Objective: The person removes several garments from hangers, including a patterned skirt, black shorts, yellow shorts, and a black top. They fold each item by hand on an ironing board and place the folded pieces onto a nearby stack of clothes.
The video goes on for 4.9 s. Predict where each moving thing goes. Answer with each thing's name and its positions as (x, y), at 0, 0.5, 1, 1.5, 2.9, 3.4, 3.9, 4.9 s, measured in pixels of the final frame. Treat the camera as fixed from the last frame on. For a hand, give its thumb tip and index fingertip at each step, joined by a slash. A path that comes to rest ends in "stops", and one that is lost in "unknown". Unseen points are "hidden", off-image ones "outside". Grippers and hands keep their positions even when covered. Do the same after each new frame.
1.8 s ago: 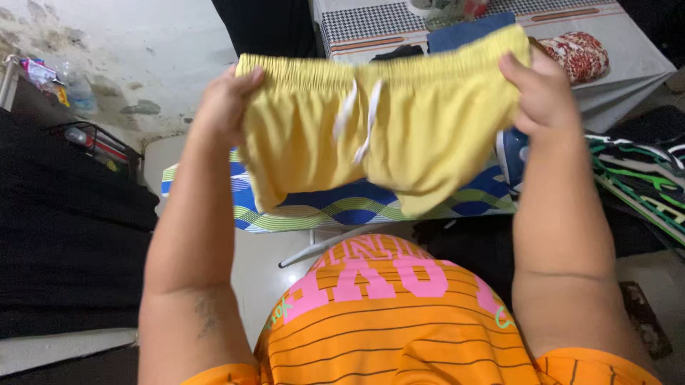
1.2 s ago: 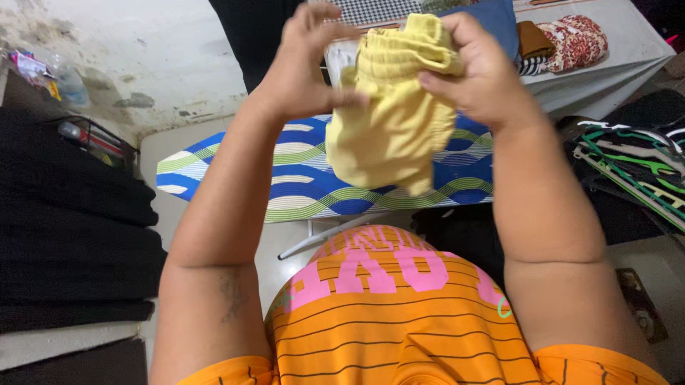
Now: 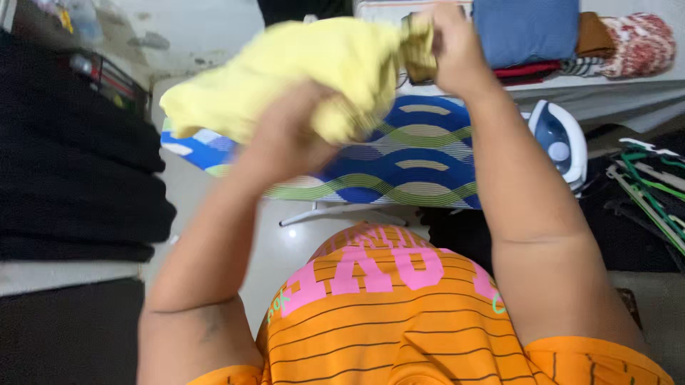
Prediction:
yellow drawstring shorts: (305, 77) (309, 142) (349, 143) (351, 148) (353, 147) (353, 133) (335, 127) (293, 140)
left hand: (331, 136)/(334, 98) (382, 206)/(387, 185) (294, 223)/(297, 185) (286, 205)/(288, 197) (371, 174)/(368, 146) (337, 155)/(340, 156) (320, 147)/(298, 140) (300, 173)/(284, 164)
right hand: (420, 51)/(421, 40) (390, 160)/(405, 149) (414, 165)/(427, 129) (391, 209)/(387, 196) (425, 161)/(426, 146) (396, 126)/(421, 85) (364, 123)/(358, 109) (310, 103)/(313, 99)

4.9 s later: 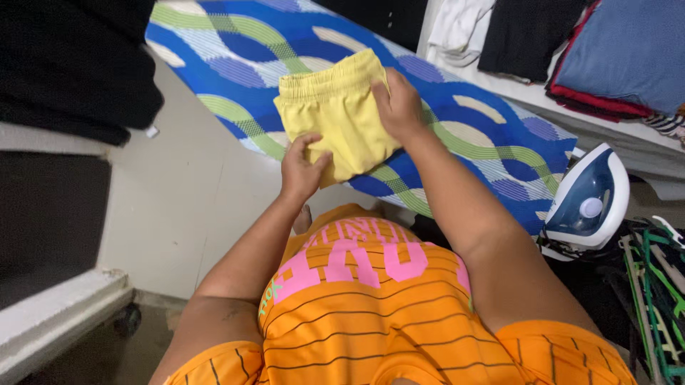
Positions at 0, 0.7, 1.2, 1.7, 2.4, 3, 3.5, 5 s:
yellow drawstring shorts: (337, 118) (344, 119) (343, 121) (368, 137) (397, 170) (645, 141) (649, 81) (572, 121)
left hand: (330, 156)/(315, 138) (355, 167)/(338, 110) (357, 172)/(340, 110) (360, 191)/(366, 126) (396, 169)/(384, 149) (670, 128)/(676, 105) (657, 81)/(636, 56) (497, 301)/(521, 296)
right hand: (375, 86)/(379, 80) (346, 134)/(351, 95) (347, 142)/(353, 104) (392, 168)/(422, 144) (437, 191)/(439, 177) outside outside (488, 309)/(499, 308)

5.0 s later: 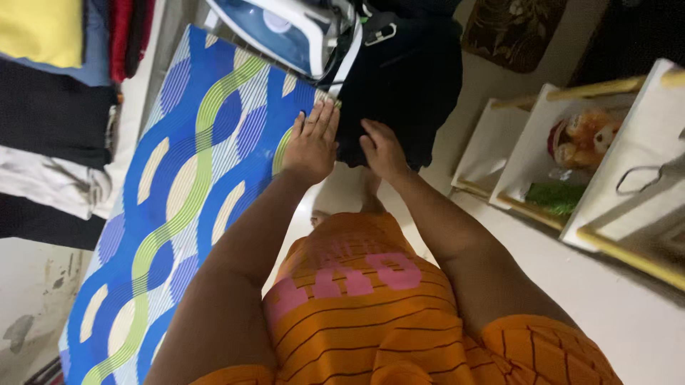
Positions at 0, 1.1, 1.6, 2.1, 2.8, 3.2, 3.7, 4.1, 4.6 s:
black tank top: hidden hidden (400, 145) (449, 193) outside (222, 328) (237, 278) (206, 309) (206, 309)
dark gray plastic hanger: hidden hidden (422, 134) (476, 144) outside (279, 264) (279, 118) (229, 170) (302, 103)
small black fabric band: hidden hidden hidden hidden hidden hidden (321, 216) (248, 289) (289, 237)
left hand: (336, 145)/(334, 108) (337, 149)/(348, 129) (333, 139)/(341, 119) (346, 132)/(346, 105) outside outside (180, 346)/(102, 353) (223, 277)/(177, 238) (282, 210)/(294, 208)
right hand: (361, 138)/(364, 117) (368, 66)/(366, 71) (404, 155)/(406, 151) (488, 209)/(475, 194) outside (320, 293)/(305, 285) (280, 173)/(277, 169) (260, 249)/(252, 247) (303, 206)/(295, 210)

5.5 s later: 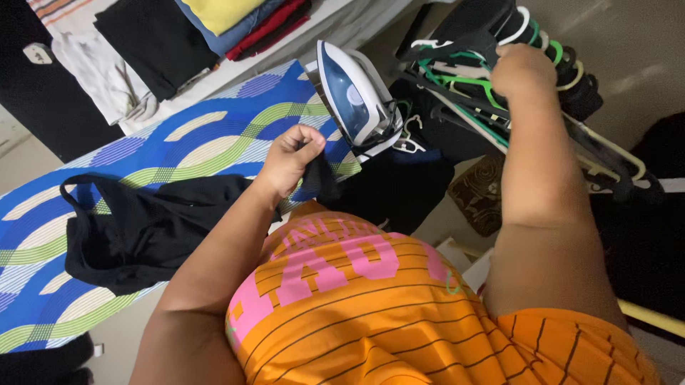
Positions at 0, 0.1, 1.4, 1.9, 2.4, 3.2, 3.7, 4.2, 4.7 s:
black tank top: (150, 230) (150, 230) (150, 230) (150, 230) (150, 230) (150, 230) (150, 230) (139, 230) (77, 228)
dark gray plastic hanger: (487, 53) (480, 54) (358, 84) stops
small black fabric band: (321, 176) (333, 165) (115, 236) (37, 272) (15, 247) outside outside stops
left hand: (321, 143)/(319, 142) (323, 140)/(322, 139) (56, 225)/(58, 223) (42, 243)/(54, 236) (80, 235)/(71, 213) (78, 216)/(76, 209) (53, 223)/(45, 217) (6, 262)/(3, 243) outside
right hand: (507, 70)/(498, 48) (507, 75)/(497, 54) (225, 203)/(225, 195) (116, 227)/(118, 217) (66, 210)/(60, 202) (80, 110)/(52, 98) (125, 210)/(133, 196) (184, 199)/(186, 187) (151, 151)/(145, 143)

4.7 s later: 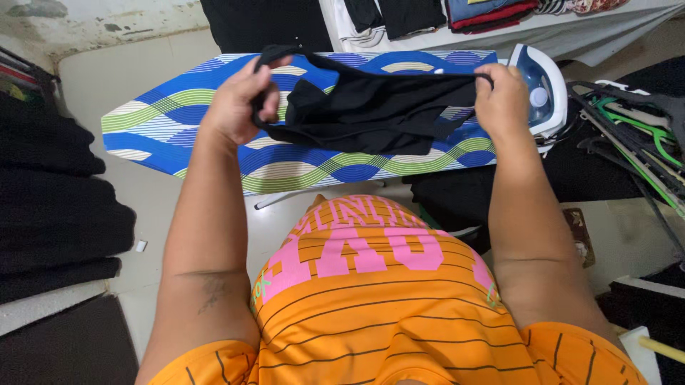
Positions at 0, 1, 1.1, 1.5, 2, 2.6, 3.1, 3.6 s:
black tank top: (369, 109) (336, 136) (336, 138) (315, 134) (361, 128) (389, 119) (397, 108) (423, 54)
left hand: (266, 66)/(284, 61) (237, 114)/(211, 87) (267, 126)/(246, 100) (345, 164)/(346, 157) (337, 146)/(333, 145) (360, 105)/(354, 110) (419, 55)/(417, 24) outside
right hand: (481, 80)/(482, 72) (438, 118)/(440, 112) (416, 138)/(424, 114) (355, 153)/(355, 128) (395, 85)/(366, 92) (439, 83)/(430, 76) (452, 68)/(445, 47) (578, 55)/(565, 33)

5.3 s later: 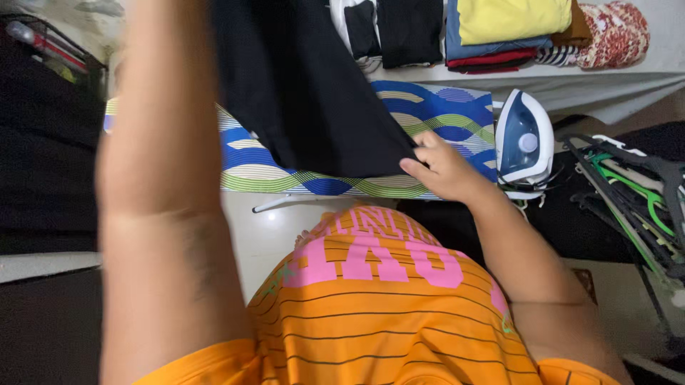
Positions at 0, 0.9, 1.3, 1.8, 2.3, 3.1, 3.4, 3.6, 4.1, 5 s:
black tank top: (305, 96) (347, 111) (347, 121) (364, 125) (362, 115) (354, 122) (348, 122) (352, 127) (359, 128) (376, 145)
left hand: outside (261, 164)/(262, 156) (236, 189)/(241, 170) (258, 184)/(257, 162) (246, 180)/(232, 156) (354, 196)/(337, 175) (348, 175)/(309, 144) (343, 171)/(330, 151) (344, 201)/(319, 170) (358, 120)/(347, 118)
right hand: (404, 168)/(408, 164) (420, 169)/(417, 167) (437, 175)/(433, 182) (472, 187)/(469, 191) (463, 176)/(461, 176) (423, 194)/(414, 190) (417, 205)/(408, 200) (419, 202)/(411, 187) (428, 186)/(427, 177) (436, 139)/(440, 132)

